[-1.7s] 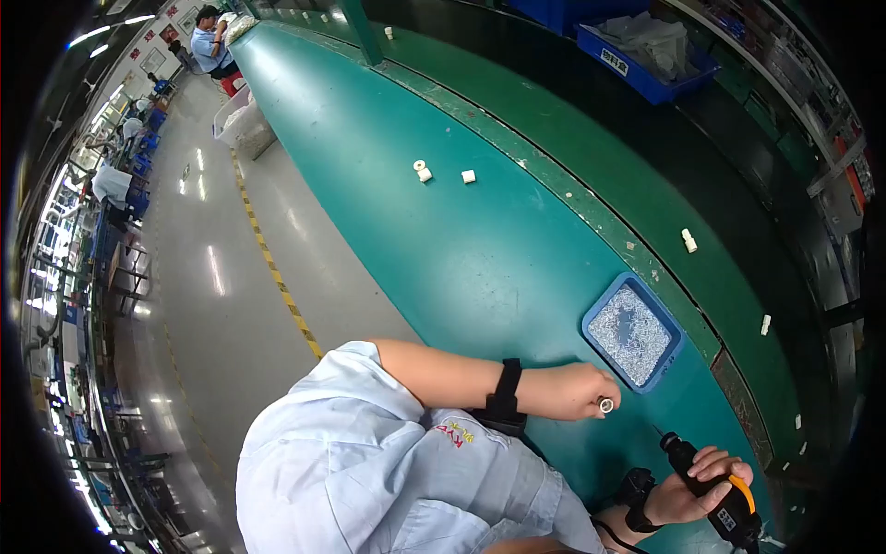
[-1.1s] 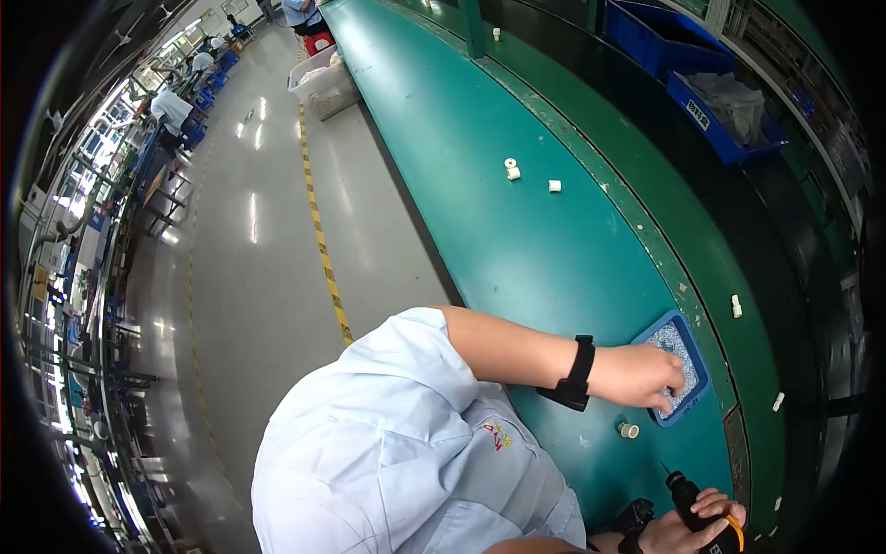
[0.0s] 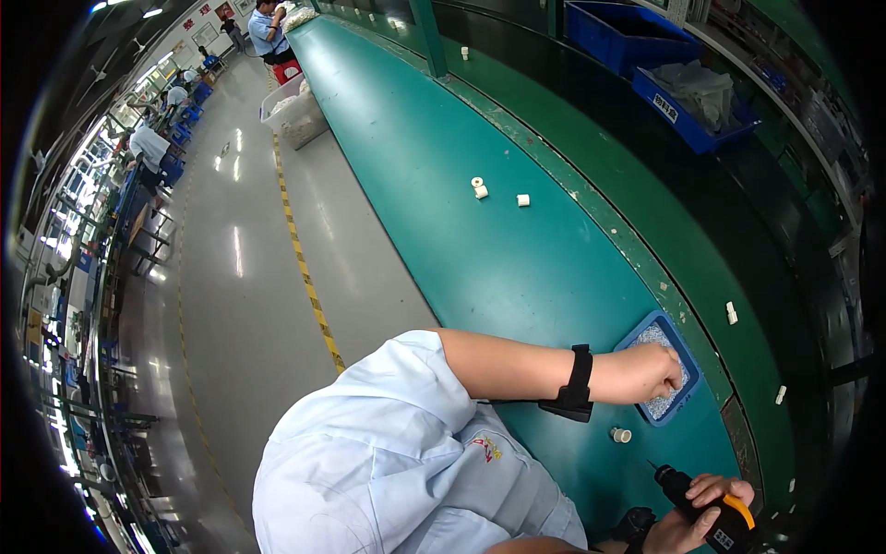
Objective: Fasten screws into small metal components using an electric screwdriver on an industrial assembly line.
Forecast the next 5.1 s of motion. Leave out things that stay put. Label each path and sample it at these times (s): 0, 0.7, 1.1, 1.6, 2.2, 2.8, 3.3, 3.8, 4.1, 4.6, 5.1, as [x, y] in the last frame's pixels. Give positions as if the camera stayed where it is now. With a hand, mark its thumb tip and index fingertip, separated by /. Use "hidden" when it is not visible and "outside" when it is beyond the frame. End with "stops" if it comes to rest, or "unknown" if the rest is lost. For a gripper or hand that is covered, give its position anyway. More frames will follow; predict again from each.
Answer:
black and orange electric screwdriver: [712, 511] [693, 547] [693, 523] [702, 490] [700, 467] [706, 505] [709, 503] [703, 515] stops
left hand: [663, 396]/[672, 390] [623, 470]/[626, 465] [611, 460]/[628, 452] [609, 442]/[619, 432] [610, 442]/[619, 433] [636, 386]/[648, 372] [659, 372]/[658, 369] [659, 364]/[668, 356] [655, 399]/[659, 390] [635, 444]/[640, 437] [614, 463]/[629, 449]
right hand: [720, 509]/[733, 496] outside/[715, 532] outside/[715, 520] [707, 517]/[721, 470] [695, 451]/[700, 437] [719, 537]/[737, 494] [726, 498]/[727, 480] [727, 491]/[732, 485] [737, 499]/[741, 490] [737, 512]/[739, 492] [704, 544]/[724, 496]

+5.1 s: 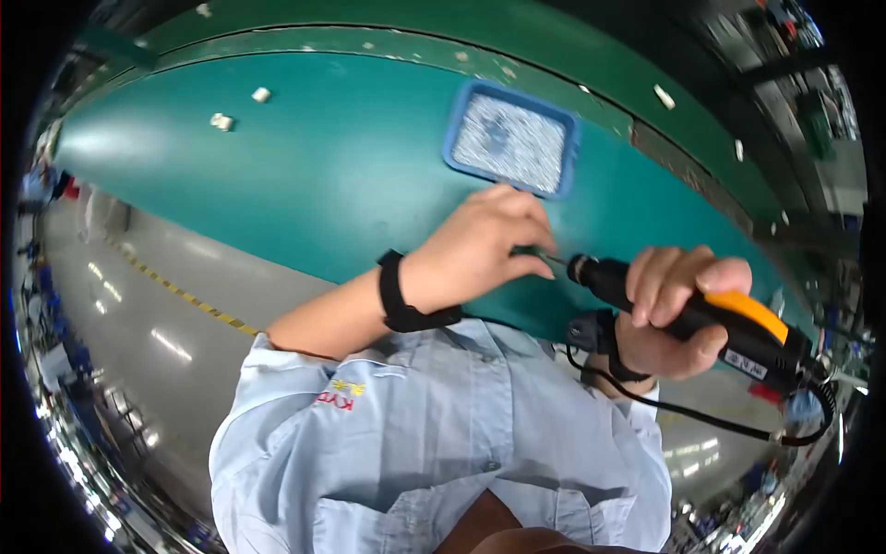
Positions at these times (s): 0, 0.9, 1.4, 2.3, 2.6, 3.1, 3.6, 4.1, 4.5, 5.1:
black and orange electric screwdriver: [699, 316] [669, 265] [648, 253] [731, 275] [716, 260] [708, 241] [710, 231] [713, 253] [721, 273] [768, 288]
white cylindrical component with metal insert: hidden [525, 237] [527, 242] [470, 76] [518, 28] [546, 41] stops
white cylindrical component with metal insert: [204, 10] [204, 10] [204, 10] [204, 10] [204, 10] [243, 20] [329, 52] [516, 168] [534, 228] [529, 225]
left hand: [542, 276]/[547, 253] [522, 244]/[536, 227] [523, 245]/[537, 229] [488, 95]/[495, 83] [514, 28]/[503, 8] outside/[223, 1] outside [526, 195]/[532, 179] [535, 240]/[542, 224] [525, 200]/[529, 169]
right hand: [718, 361]/[708, 274] [656, 254]/[639, 201] [641, 245]/[627, 202] [739, 323]/[727, 262] [719, 275]/[712, 231] [713, 244]/[704, 217] [730, 241]/[719, 212] [715, 246]/[710, 218] [725, 279]/[721, 233] [784, 306]/[770, 234]

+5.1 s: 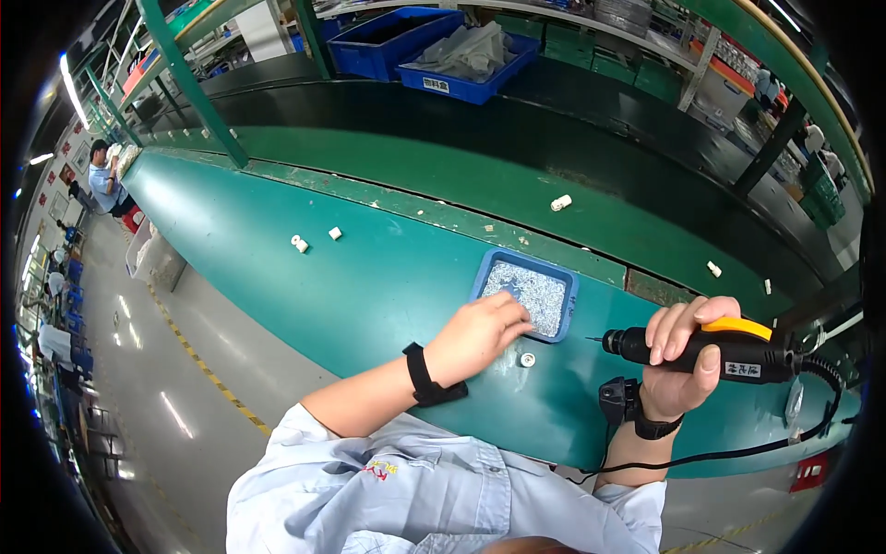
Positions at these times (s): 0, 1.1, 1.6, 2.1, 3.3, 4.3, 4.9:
black and orange electric screwdriver: [703, 350] [668, 346] [651, 354] [670, 411] [659, 390] [612, 355] [609, 352]
left hand: [527, 339]/[530, 314] [529, 303]/[530, 298] [523, 320]/[529, 310] [517, 395]/[522, 385] [528, 397]/[542, 381] [529, 374]/[536, 361] [533, 373]/[537, 359]
right hand: [716, 356]/[702, 311] [643, 341]/[645, 312] [614, 355]/[622, 321] [619, 402]/[630, 382] [603, 381]/[616, 356] [616, 349]/[602, 316] [604, 345]/[600, 320]

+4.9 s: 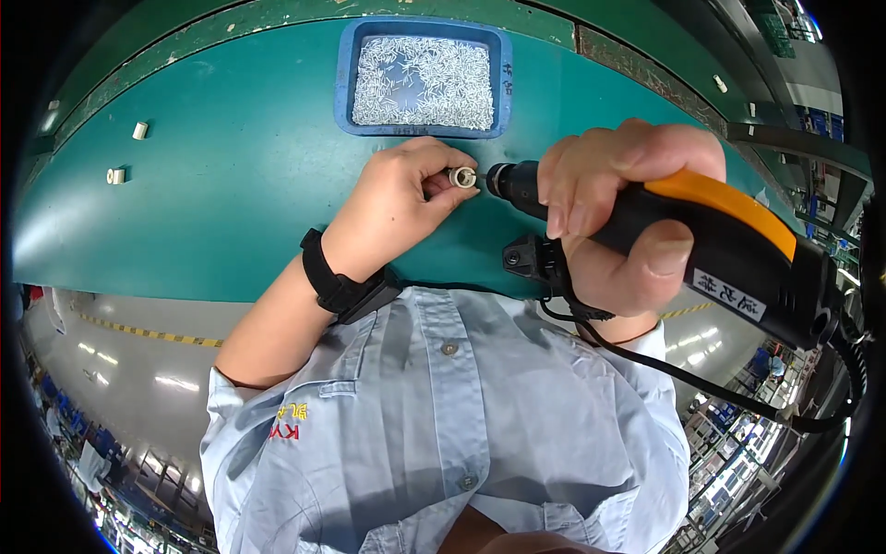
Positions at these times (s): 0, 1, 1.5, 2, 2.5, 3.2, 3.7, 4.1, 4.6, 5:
black and orange electric screwdriver: [678, 242] [714, 271] [704, 253] [701, 261] [737, 300] [676, 352] [643, 321] [675, 323] [632, 315] [634, 309]
white cylindrical component with metal insert: [464, 177] [469, 190] [428, 233] [428, 233] hidden hidden [362, 247] [436, 216] stops
left hand: [469, 190]/[470, 168] [479, 194]/[477, 172] [434, 79]/[427, 72] [439, 90]/[431, 83] [449, 156]/[455, 137] [461, 238]/[457, 224] [362, 261]/[380, 234] [439, 239]/[440, 213] [448, 224]/[454, 201] [441, 226]/[451, 202]
right hand: [693, 254]/[623, 136] [776, 374]/[769, 241] [752, 311]/[723, 194] [745, 315]/[716, 197] [754, 378]/[750, 266] [729, 431]/[724, 338] [705, 385]/[671, 269] [742, 397]/[739, 296] [661, 356]/[610, 230] [626, 320]/[579, 200]

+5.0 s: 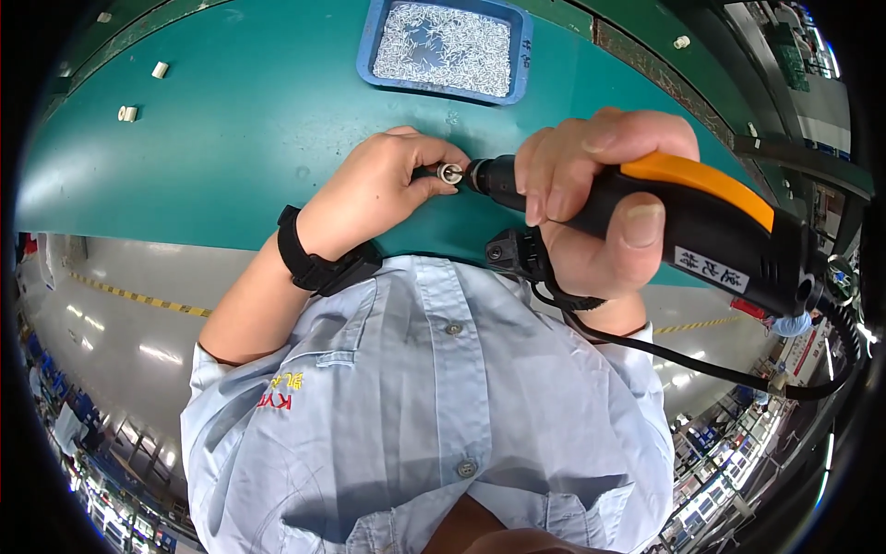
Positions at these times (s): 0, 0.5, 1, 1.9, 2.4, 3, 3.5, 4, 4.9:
black and orange electric screwdriver: [658, 222] [648, 209] [656, 198] [661, 151] [667, 149] [665, 136] [661, 133] [665, 115] [695, 156]
white cylindrical component with metal insert: [450, 173] [452, 172] [455, 172] outside outside stops
small white plastic cap: [159, 69] [159, 69] [159, 69] [159, 69] [159, 69] [159, 69] [159, 69] [141, 53] [154, 69]
left hand: [449, 187]/[461, 164] [450, 187]/[460, 164] [450, 188]/[458, 168] outside unknown
right hand: [654, 217]/[598, 124] [579, 188]/[556, 122] [654, 198]/[569, 100] [692, 143]/[680, 116] [681, 133]/[675, 106] [683, 130]/[678, 107] [674, 121]/[674, 101] [696, 120]/[704, 105] [732, 212]/[739, 110]

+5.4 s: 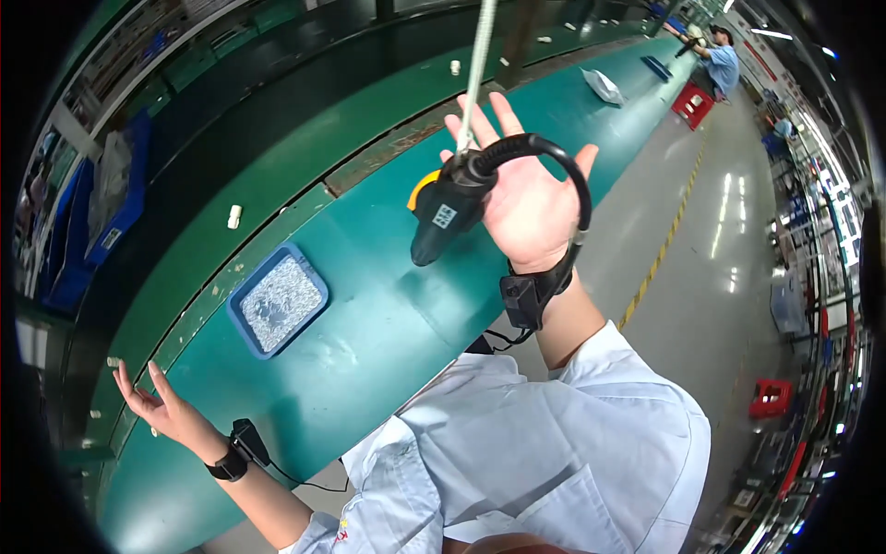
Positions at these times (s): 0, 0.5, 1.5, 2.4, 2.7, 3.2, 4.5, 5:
black and orange electric screwdriver: [446, 211] [446, 211] [446, 211] [446, 211] [446, 211] [446, 211] [485, 149] [456, 143]
left hand: [146, 368]/[121, 361] [227, 345]/[192, 324] [618, 390]/[636, 301] [454, 369]/[412, 291] [413, 365]/[321, 279] [397, 373]/[272, 268] [169, 273]/[156, 276] [137, 314]/[121, 326]

